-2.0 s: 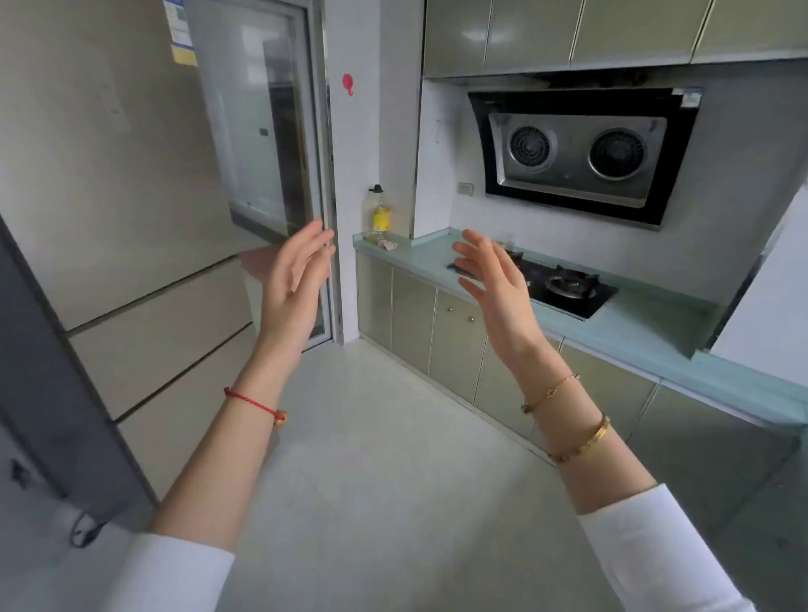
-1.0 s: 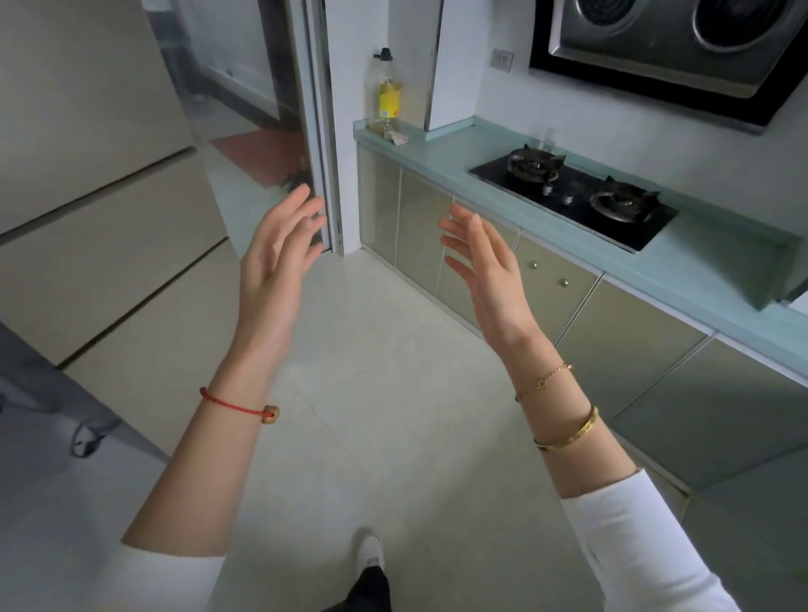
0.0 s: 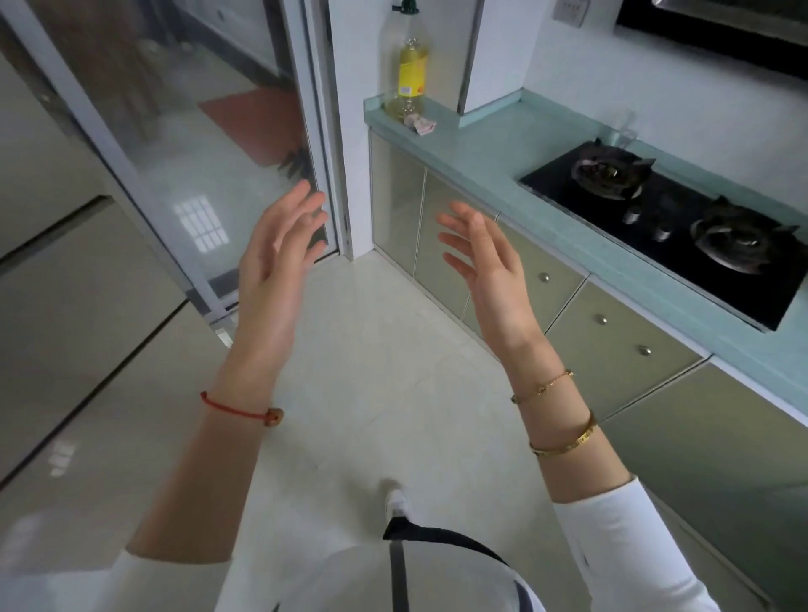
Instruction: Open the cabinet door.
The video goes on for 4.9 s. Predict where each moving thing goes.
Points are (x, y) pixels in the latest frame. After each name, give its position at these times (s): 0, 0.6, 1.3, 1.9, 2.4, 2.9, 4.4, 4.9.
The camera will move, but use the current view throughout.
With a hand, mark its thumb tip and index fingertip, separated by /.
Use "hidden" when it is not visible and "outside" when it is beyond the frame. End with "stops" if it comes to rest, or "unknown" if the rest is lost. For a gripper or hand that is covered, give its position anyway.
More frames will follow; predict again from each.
olive-green cabinet door, left-hinged: (395, 202) (395, 202) (395, 202) (395, 202) (395, 202) (395, 202) (368, 205) (343, 198)
left hand: (307, 211)/(311, 185) (315, 91)/(318, 84) (334, 43)/(340, 42) (375, 36)/(382, 35) (379, 77)/(387, 79) (395, 153)/(401, 149) (359, 176)/(366, 165) (325, 179)/(320, 170)
right hand: (475, 218)/(451, 207) (409, 107)/(397, 107) (405, 66)/(400, 67) (423, 58)/(422, 61) (416, 96)/(416, 97) (419, 166)/(418, 162) (367, 173)/(363, 166) (324, 164)/(319, 156)

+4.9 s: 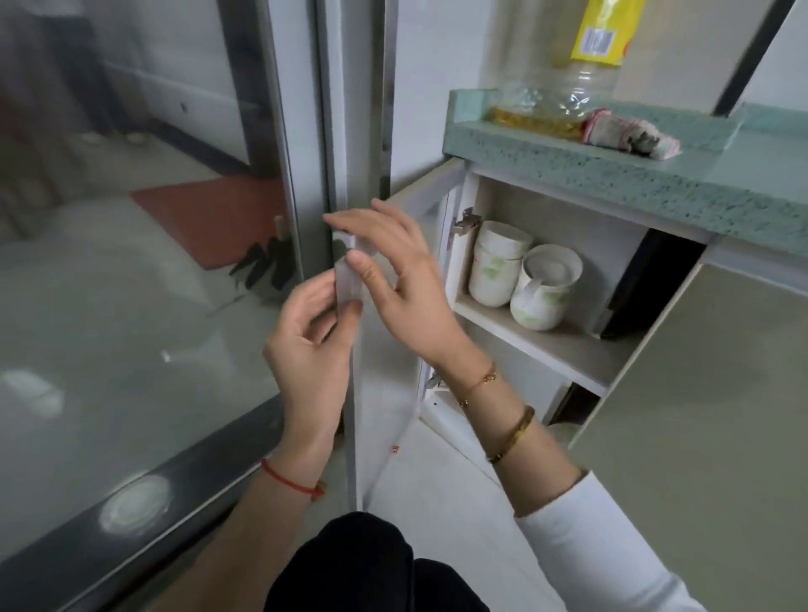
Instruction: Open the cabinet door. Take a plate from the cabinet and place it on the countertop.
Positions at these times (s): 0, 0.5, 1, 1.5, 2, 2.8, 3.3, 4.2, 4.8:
olive-green cabinet door, left-hinged: (394, 347) (357, 323) (340, 397) stops
olive-green cabinet door, right-hinged: (707, 429) (707, 429) (707, 429) (707, 429) (780, 464) (807, 609) outside outside outside
left hand: (358, 303)/(340, 272) (277, 255)/(258, 232) (303, 258)/(290, 236) (629, 286)/(635, 262) (708, 279)/(700, 260) (801, 484)/(794, 453) unknown
right hand: (360, 248)/(343, 220) (263, 207)/(257, 187) (358, 231)/(360, 203) (665, 304)/(676, 283) (760, 288)/(789, 259) outside unknown

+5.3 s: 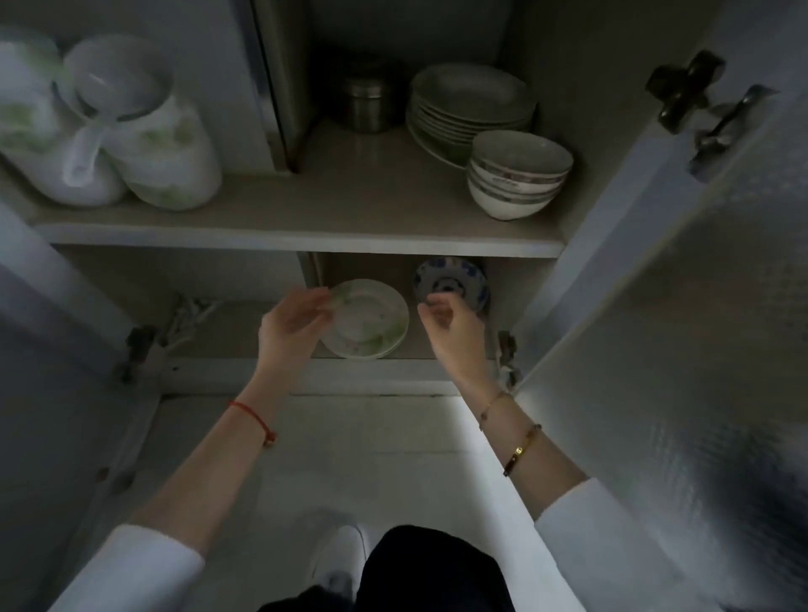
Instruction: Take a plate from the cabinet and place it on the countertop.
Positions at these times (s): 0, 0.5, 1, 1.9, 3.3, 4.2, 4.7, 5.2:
white plate with green leaf pattern: (364, 318) (361, 318) (362, 318) (347, 359) hidden hidden hidden hidden
left hand: (330, 317)/(328, 298) (323, 320)/(315, 308) (325, 329)/(316, 312) (271, 370)/(271, 343) unknown
right hand: (421, 305)/(425, 300) (399, 318)/(406, 318) (404, 326)/(403, 319) (414, 355)/(420, 347) unknown

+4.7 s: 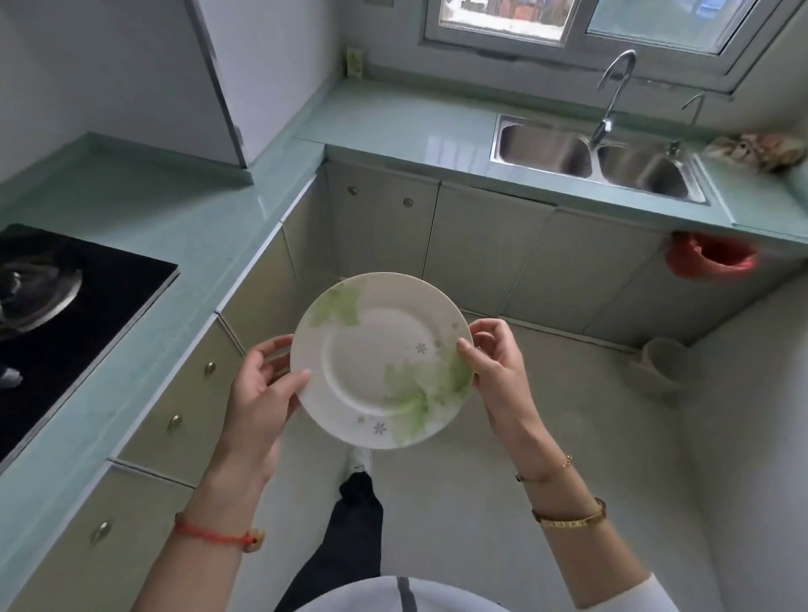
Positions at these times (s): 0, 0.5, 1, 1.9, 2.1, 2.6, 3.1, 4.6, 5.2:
white plate with green leaf pattern: (381, 360) (364, 193) (368, 115) (369, 56) (373, 58) (381, 80) (381, 87) stops
left hand: (304, 373)/(296, 338) (311, 191)/(307, 165) (328, 117)/(322, 99) (342, 55)/(340, 46) (348, 57)/(345, 52) (360, 81)/(357, 75) (361, 90)/(359, 82) (343, 30)/(339, 26) (338, 51)/(324, 45)
right hand: (458, 343)/(464, 336) (422, 195)/(427, 193) (410, 117)/(413, 111) (399, 61)/(402, 61) (401, 64)/(403, 63) (405, 86)/(408, 86) (403, 95)/(403, 92) (390, 41)/(390, 42) (370, 49)/(362, 45)

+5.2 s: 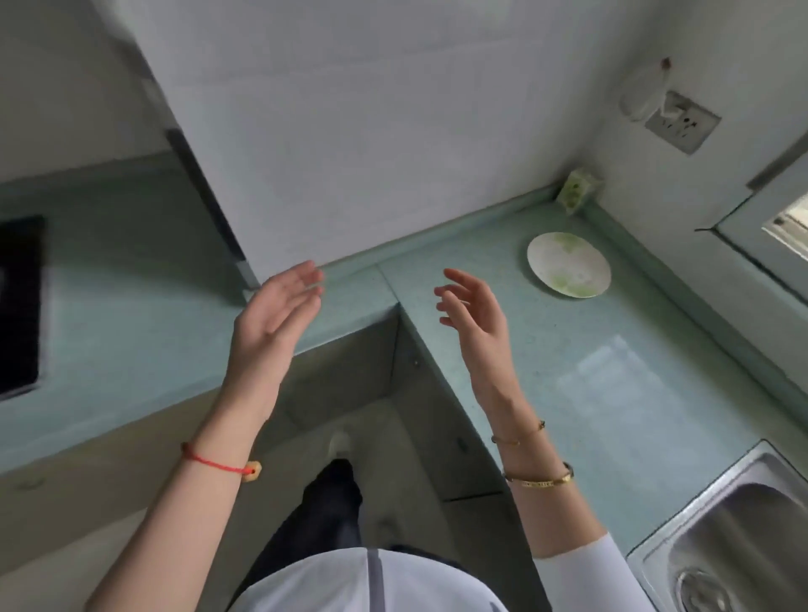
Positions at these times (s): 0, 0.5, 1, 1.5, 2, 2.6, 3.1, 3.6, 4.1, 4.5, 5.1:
left hand: (318, 299)/(315, 266) outside unknown
right hand: (445, 295)/(444, 274) outside unknown

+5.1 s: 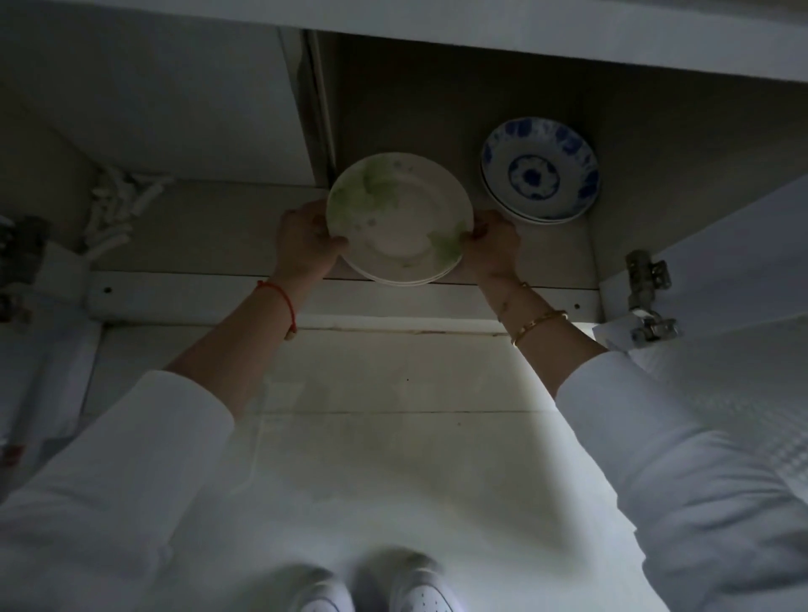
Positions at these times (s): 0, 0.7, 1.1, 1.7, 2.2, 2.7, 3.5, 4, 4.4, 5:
white plate with green leaf pattern and orange mark: (399, 217) (390, 233) (382, 326) hidden hidden hidden hidden hidden hidden hidden
left hand: (345, 243)/(342, 221) (317, 253)/(293, 232) (236, 374)/(195, 326) unknown
right hand: (471, 241)/(468, 229) (477, 243)/(482, 231) (545, 316)/(541, 283) unknown

